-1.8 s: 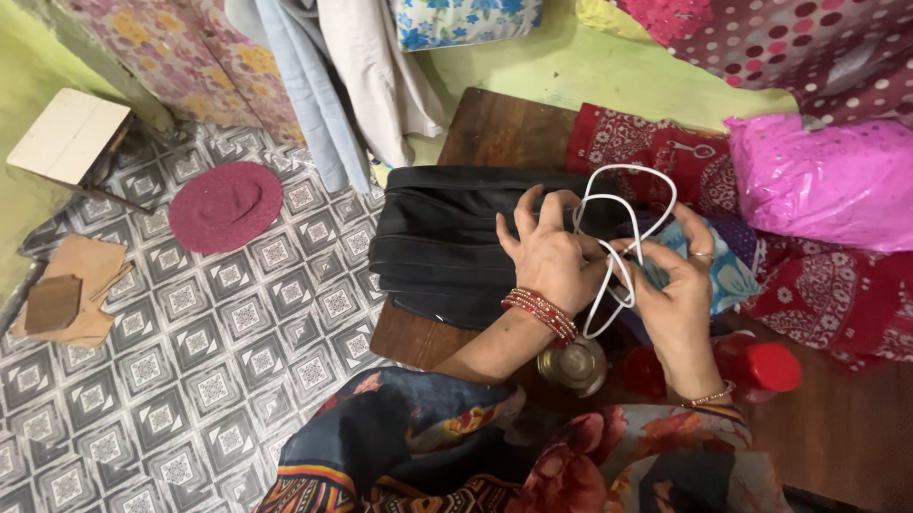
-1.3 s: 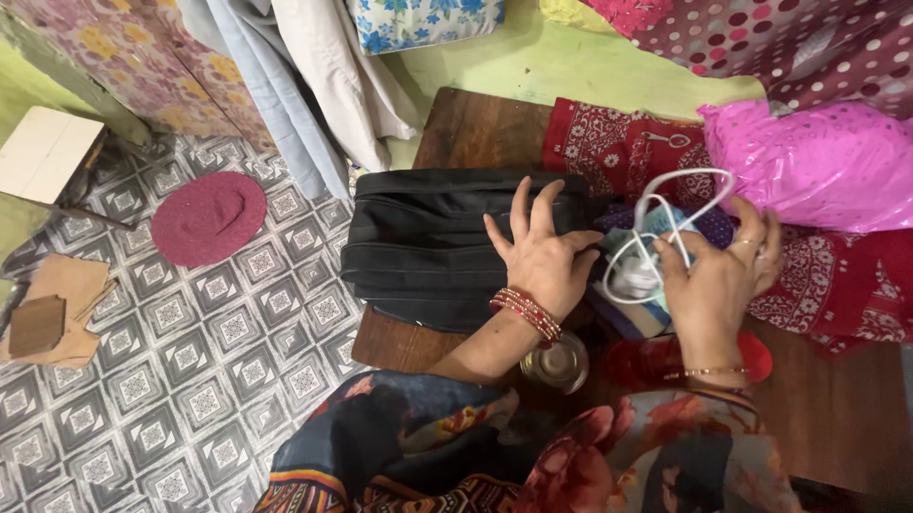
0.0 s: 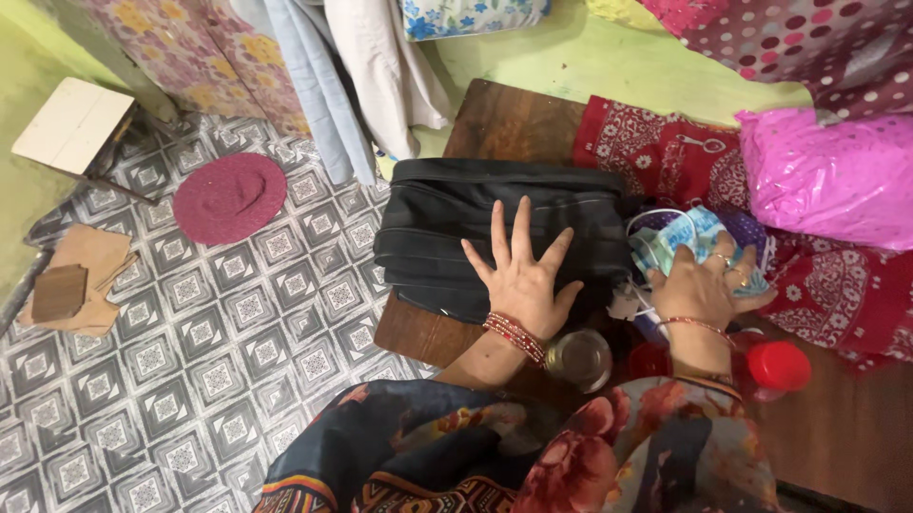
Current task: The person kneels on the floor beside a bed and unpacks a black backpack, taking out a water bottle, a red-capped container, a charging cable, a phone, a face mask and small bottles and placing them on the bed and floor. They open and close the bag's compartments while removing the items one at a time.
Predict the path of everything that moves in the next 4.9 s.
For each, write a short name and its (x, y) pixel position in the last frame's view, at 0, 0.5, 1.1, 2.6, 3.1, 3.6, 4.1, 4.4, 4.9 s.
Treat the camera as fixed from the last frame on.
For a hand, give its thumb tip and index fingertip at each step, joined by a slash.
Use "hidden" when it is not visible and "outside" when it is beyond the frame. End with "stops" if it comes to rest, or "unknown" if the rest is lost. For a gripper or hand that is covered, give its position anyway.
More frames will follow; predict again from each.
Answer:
black backpack: (496, 239) (508, 240) (501, 244) (517, 249) (511, 252) (512, 259) (514, 258) (514, 250) (510, 238)
left hand: (577, 291)/(570, 234) (495, 254)/(473, 222) (439, 297)/(433, 304) (445, 298)/(434, 284) (441, 299)/(440, 269) (439, 303)/(427, 307) (439, 308)/(427, 312) (441, 299)/(430, 312) (439, 279)/(432, 287)
right hand: (649, 272)/(679, 251) (568, 249)/(572, 230) (509, 297)/(515, 286) (496, 308)/(488, 308) (491, 316)/(484, 304) (491, 325)/(487, 319) (490, 315)/(505, 267) (489, 289)/(500, 260) (489, 269)/(496, 245)

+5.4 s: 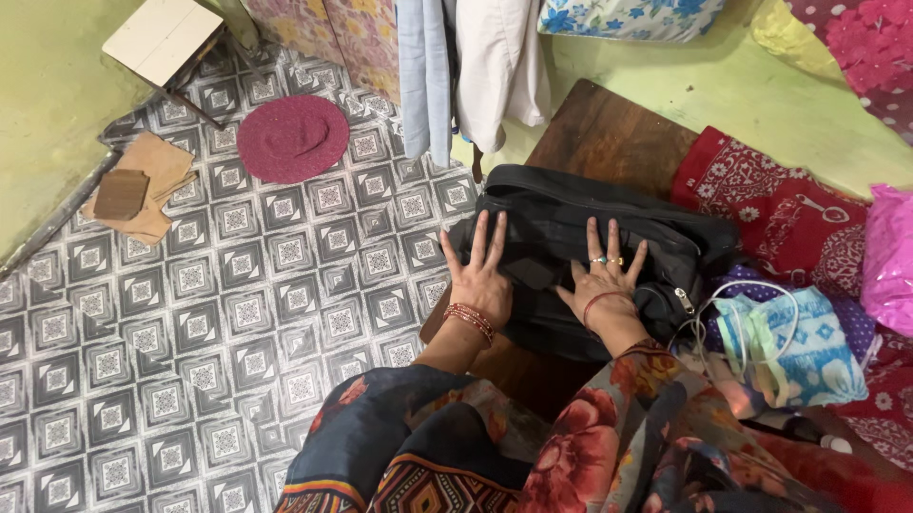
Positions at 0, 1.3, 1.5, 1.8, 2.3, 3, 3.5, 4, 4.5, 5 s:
black backpack: (592, 259) (591, 265) (589, 269) (584, 275) (584, 281) stops
black smartphone: hidden (540, 277) (551, 279) (577, 284) (605, 273) (707, 328) outside (862, 364) (804, 353) (805, 357)
left hand: (506, 288)/(493, 296) (507, 296)/(494, 299) (506, 294)/(492, 299) (506, 291)/(503, 277) (551, 306)/(540, 250) (630, 339)/(624, 264) (675, 380)/(690, 306) (679, 397)/(695, 325) (676, 394)/(692, 322) (671, 401)/(686, 323)
right hand: (556, 288)/(574, 265) (560, 303)/(567, 291) (561, 300)/(574, 291) (580, 300)/(592, 294) (650, 279)/(670, 270) (791, 335)/(821, 326) outside outside (856, 331)/(875, 344) (857, 355)/(876, 350)

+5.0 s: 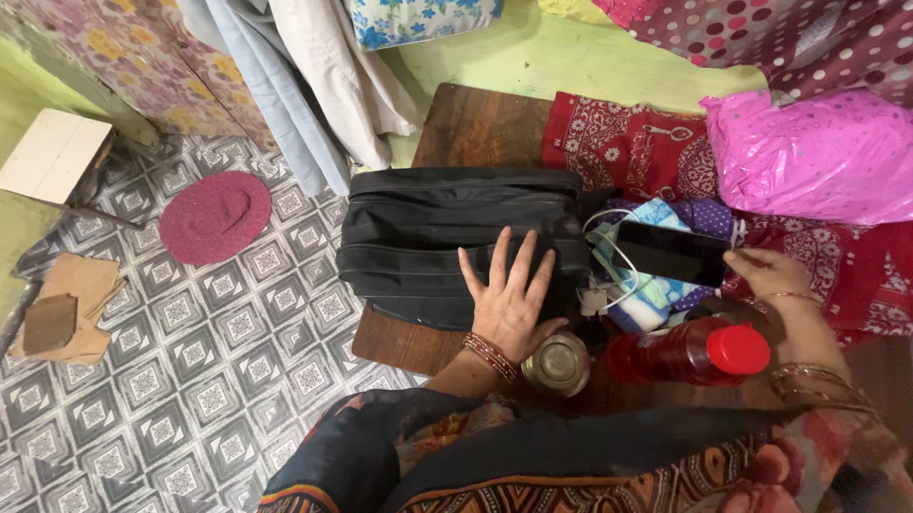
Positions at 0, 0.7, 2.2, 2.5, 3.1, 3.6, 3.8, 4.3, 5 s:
black backpack: (462, 245) (461, 245) (461, 239) (460, 241) (464, 225) (470, 198) stops
black smartphone: (672, 254) (651, 255) stops
left hand: (565, 325)/(550, 252) (494, 312)/(479, 246) (371, 253)/(347, 244) (361, 259)/(338, 252) (362, 262)/(345, 240) (370, 262)/(353, 241) (374, 254)/(359, 239) (363, 237)/(363, 234) (377, 247)/(369, 245)
right hand: (700, 235)/(719, 228) (613, 288)/(623, 247) (446, 311)/(448, 286) (459, 305)/(462, 273) (476, 276)/(458, 230) (479, 252)/(459, 205) (472, 265)/(454, 221) (437, 253)/(418, 222) (438, 248)/(420, 207)

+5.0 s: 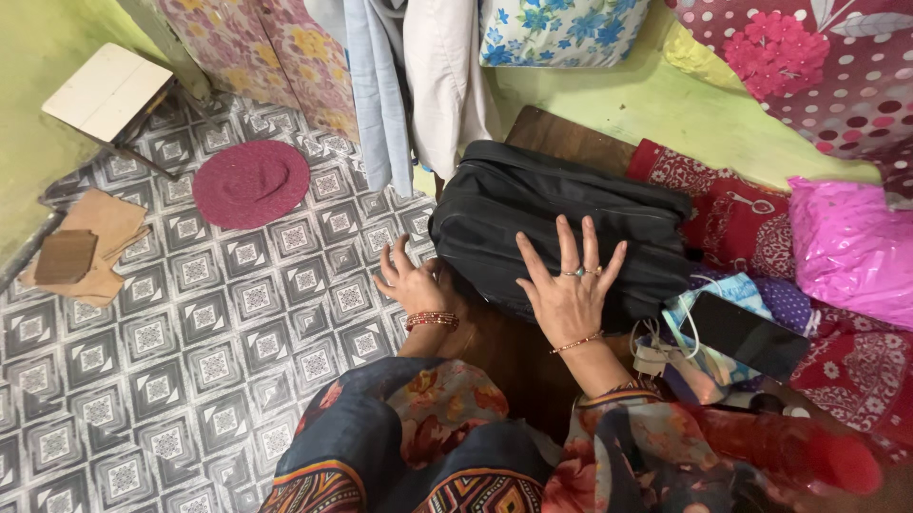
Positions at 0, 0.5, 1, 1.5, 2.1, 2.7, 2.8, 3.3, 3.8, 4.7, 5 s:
left hand: (452, 265)/(446, 262) (475, 288)/(470, 287) (488, 311)/(483, 307) (486, 304)/(478, 305) (497, 315)/(491, 279) (501, 321)/(493, 284) (502, 320)/(495, 289) (509, 324)/(516, 301) (503, 335)/(508, 319) (497, 343)/(507, 318) (491, 351)/(504, 322)
right hand: (520, 282)/(519, 239) (518, 278)/(521, 225) (506, 308)/(499, 298) (491, 297)/(497, 304) (552, 321)/(559, 334) (644, 322)/(648, 334) (644, 317)/(650, 329) (568, 328)/(570, 322) (554, 319)/(569, 279) (553, 301)/(560, 274) (544, 290)/(559, 269)

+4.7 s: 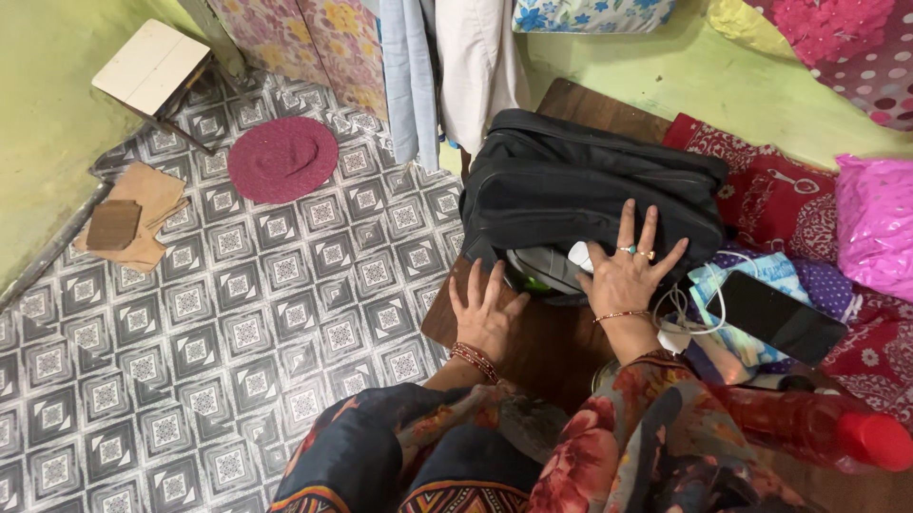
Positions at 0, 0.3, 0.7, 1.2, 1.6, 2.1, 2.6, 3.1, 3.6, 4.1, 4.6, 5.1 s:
small white-capped bottle: (582, 256) (580, 253) (583, 264) (593, 284) (642, 323) (635, 321) stops
grey oval case: (545, 266) (545, 266) (545, 266) (545, 266) (545, 266) (545, 266) (545, 266) (539, 269) (539, 268) (547, 277) (528, 314) (527, 321)
left hand: (519, 313)/(530, 289) (512, 321)/(526, 293) (517, 313)/(530, 288) (523, 314)/(531, 287) (525, 312)/(534, 286) (528, 319)/(534, 288) (527, 317)/(533, 288) (513, 331)/(519, 287) (507, 320)/(514, 276) (508, 316)/(508, 270) (476, 323)/(472, 266) (484, 327)/(488, 277)
right hand: (577, 273)/(585, 247) (568, 261)/(584, 241) (571, 276)/(584, 258) (584, 295)/(605, 281) (626, 333)/(649, 324) (617, 336)/(642, 321) (619, 331)/(645, 317) (557, 291)/(565, 279) (548, 284)/(559, 279) (565, 294)/(571, 288) (538, 339)/(548, 337) (530, 342)/(538, 336)

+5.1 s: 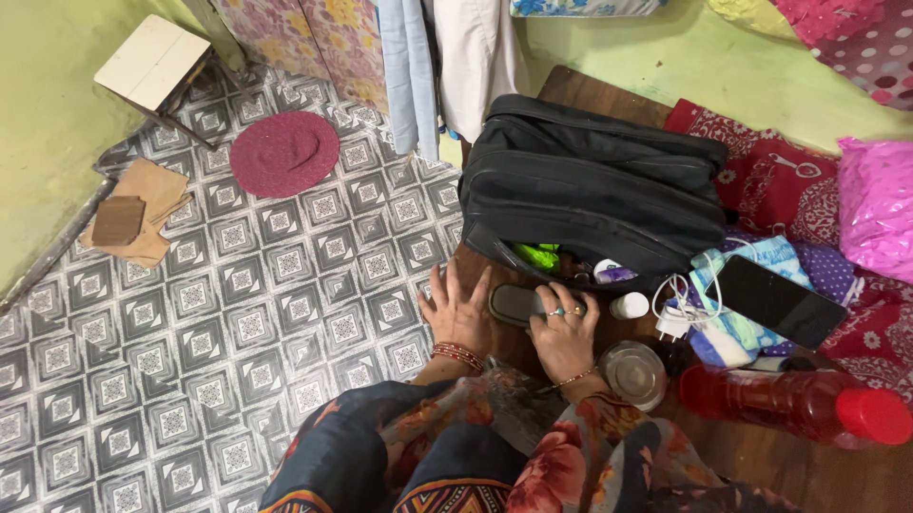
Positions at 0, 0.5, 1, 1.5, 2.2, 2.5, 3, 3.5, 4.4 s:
grey oval case: (528, 306) (555, 315) stops
small purple and white bottle: (613, 272) (602, 271) (605, 273) (602, 280) (602, 280) (600, 278) (603, 276) (595, 271) (492, 327)
left hand: (485, 313)/(489, 262) (525, 319)/(542, 265) (533, 308)/(563, 266) (534, 312)/(563, 274) (528, 322)/(561, 282) (528, 320)/(560, 282) (533, 318)/(558, 279) (539, 339)/(545, 273) (458, 334)/(463, 285)
right hand: (531, 327)/(538, 321) (604, 273)/(606, 269) (608, 277)/(612, 265) (611, 268)/(615, 269) (606, 266)/(619, 271) (606, 265)/(618, 270) (611, 269)/(618, 269) (600, 286)/(606, 266) (493, 330)/(496, 312)

